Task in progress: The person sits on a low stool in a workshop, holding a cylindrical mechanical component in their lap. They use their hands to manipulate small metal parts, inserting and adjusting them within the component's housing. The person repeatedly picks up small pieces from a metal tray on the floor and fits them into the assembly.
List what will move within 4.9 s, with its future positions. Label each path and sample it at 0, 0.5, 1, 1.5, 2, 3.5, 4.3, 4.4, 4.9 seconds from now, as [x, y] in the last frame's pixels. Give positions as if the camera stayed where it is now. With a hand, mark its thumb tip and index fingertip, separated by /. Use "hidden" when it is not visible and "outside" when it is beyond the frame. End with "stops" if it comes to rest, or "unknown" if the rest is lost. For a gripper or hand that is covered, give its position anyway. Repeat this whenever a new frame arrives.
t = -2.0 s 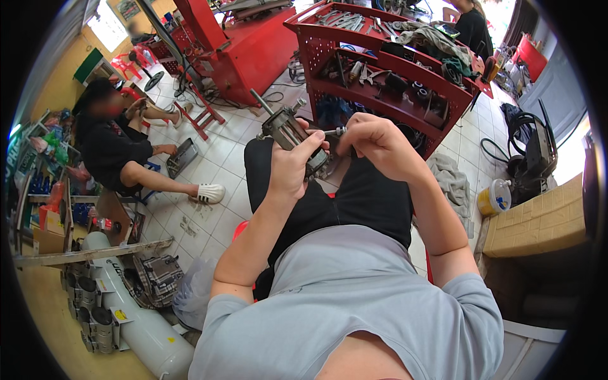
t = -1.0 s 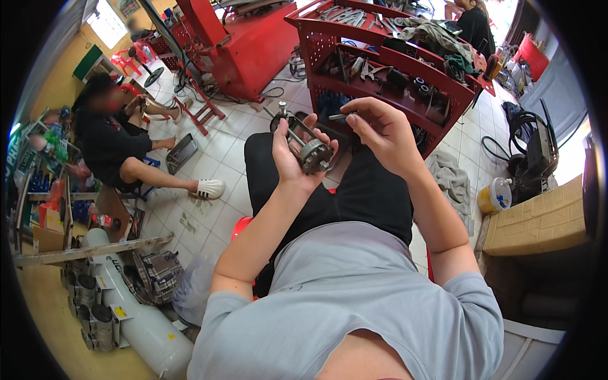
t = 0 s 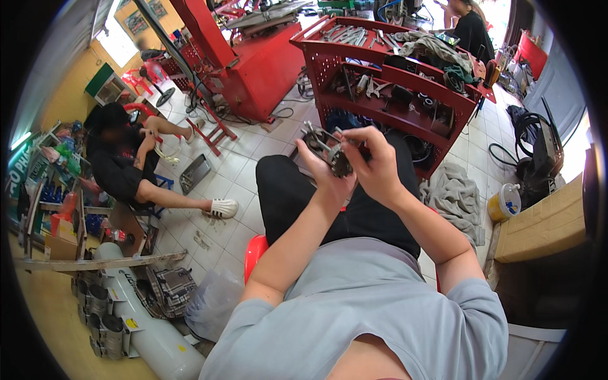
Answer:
cylindrical metal assembly with shaft: [330, 152] [329, 155] [334, 155] [338, 152] [351, 139] [347, 138] [345, 144] stops
left hand: [297, 139]/[336, 136] [310, 155]/[336, 155] [317, 151]/[347, 145] [320, 144]/[345, 148] [309, 154]/[324, 160] [330, 149]/[324, 141] [333, 148]/[335, 143] [333, 148]/[335, 143] [328, 143]/[328, 141]
right hand: [345, 146]/[345, 136] [333, 162]/[331, 156] [342, 151]/[340, 148] [341, 160]/[342, 157] [351, 137]/[354, 141] [349, 137]/[353, 142] [346, 142]/[349, 146] stops

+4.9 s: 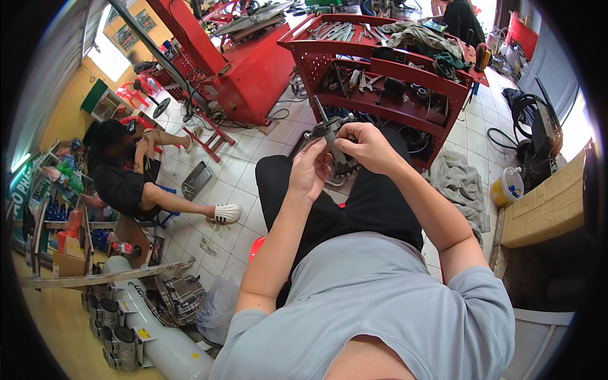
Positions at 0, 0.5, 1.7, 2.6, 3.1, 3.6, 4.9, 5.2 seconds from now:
cylindrical metal assembly with shaft: [335, 144] [336, 145] [330, 148] [328, 147] [330, 149] [336, 153] [329, 157] [332, 158]
left hand: [321, 141]/[322, 140] [324, 142]/[322, 138] [319, 141]/[322, 139] [320, 139]/[325, 137] [323, 140]/[323, 134] [327, 144]/[329, 143] [330, 150]/[332, 150] [332, 151]/[335, 149]
right hand: [337, 142]/[341, 146] [337, 142]/[340, 145] [337, 133]/[339, 139] [335, 135]/[334, 137] [336, 138]/[333, 139] [341, 126]/[338, 117] [333, 150]/[347, 147] [332, 146]/[353, 154]

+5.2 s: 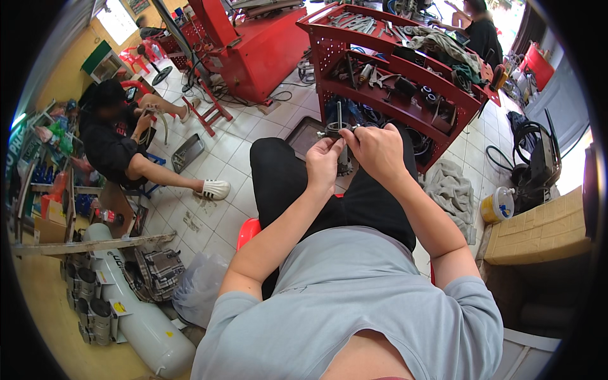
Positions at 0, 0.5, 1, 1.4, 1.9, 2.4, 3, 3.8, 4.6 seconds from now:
left hand: [340, 139]/[343, 137] [340, 139]/[342, 139] [336, 137]/[338, 137] [338, 140]/[340, 138] [334, 137]/[336, 136] [337, 137]/[339, 136] [324, 131]/[329, 132] stops
right hand: [343, 133]/[362, 145] [345, 136]/[353, 132] [343, 141]/[350, 137] [340, 140]/[359, 144] [341, 142]/[352, 139] [341, 140]/[355, 146] [349, 130]/[353, 127] [363, 114]/[355, 122] [360, 115]/[353, 122]

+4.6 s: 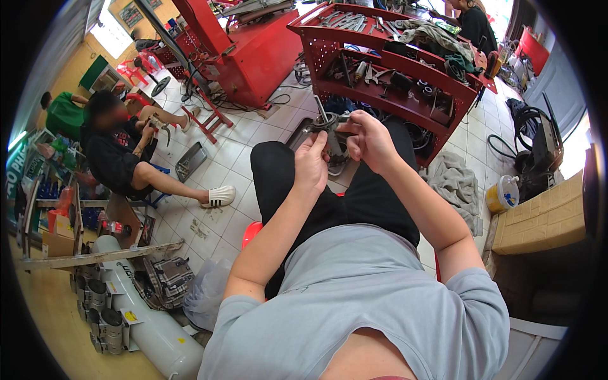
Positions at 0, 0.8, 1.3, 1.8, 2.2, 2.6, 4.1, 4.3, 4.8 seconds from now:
cylindrical metal assembly with shaft: [332, 140] [331, 142] [329, 143] [327, 142] [328, 141] [330, 144] [328, 149] [326, 148] [331, 152]
left hand: [321, 131]/[326, 132] [320, 130]/[322, 134] [320, 133]/[323, 139] [325, 136]/[328, 138] [324, 139]/[330, 139] [326, 141]/[332, 144] [324, 144]/[328, 149] stops
right hand: [354, 114]/[347, 121] [340, 129]/[338, 120] [338, 136]/[336, 125] [335, 143]/[342, 138] [329, 143]/[353, 152] [329, 143]/[353, 152] [336, 150]/[341, 144] [332, 150]/[339, 143] [330, 153]/[340, 146]

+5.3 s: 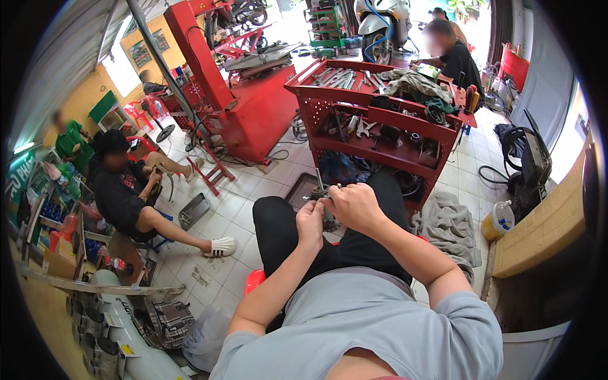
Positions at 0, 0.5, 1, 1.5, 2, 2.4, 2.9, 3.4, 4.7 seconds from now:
cylindrical metal assembly with shaft: [323, 201] [323, 198] [318, 194] [316, 191] [312, 189] stops
left hand: [321, 197]/[324, 203] [323, 196]/[327, 197] [330, 203]/[324, 188] [326, 199]/[322, 189] [320, 199]/[317, 188] [324, 202]/[320, 195] [324, 202]/[315, 187] stops
right hand: [331, 204]/[338, 197] [333, 200]/[335, 196] [330, 196]/[333, 185] [331, 198]/[335, 185] [333, 201]/[340, 193] [335, 201]/[349, 199] stops

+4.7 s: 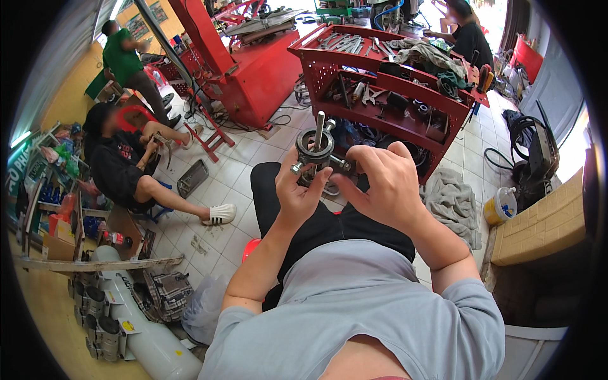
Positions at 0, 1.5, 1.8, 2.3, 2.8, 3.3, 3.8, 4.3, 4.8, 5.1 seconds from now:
silver hex bolt: [339, 163] [339, 171] [338, 172] [340, 174] [337, 174] [340, 176] [336, 171] stops
right hand: [341, 171]/[360, 168] [339, 180]/[356, 172] [341, 182]/[356, 174] [341, 184]/[355, 175] [342, 185]/[355, 174] [340, 183]/[354, 175] [340, 183]/[352, 174] [342, 180]/[356, 173] [338, 175]/[358, 180] [339, 181]/[358, 176]

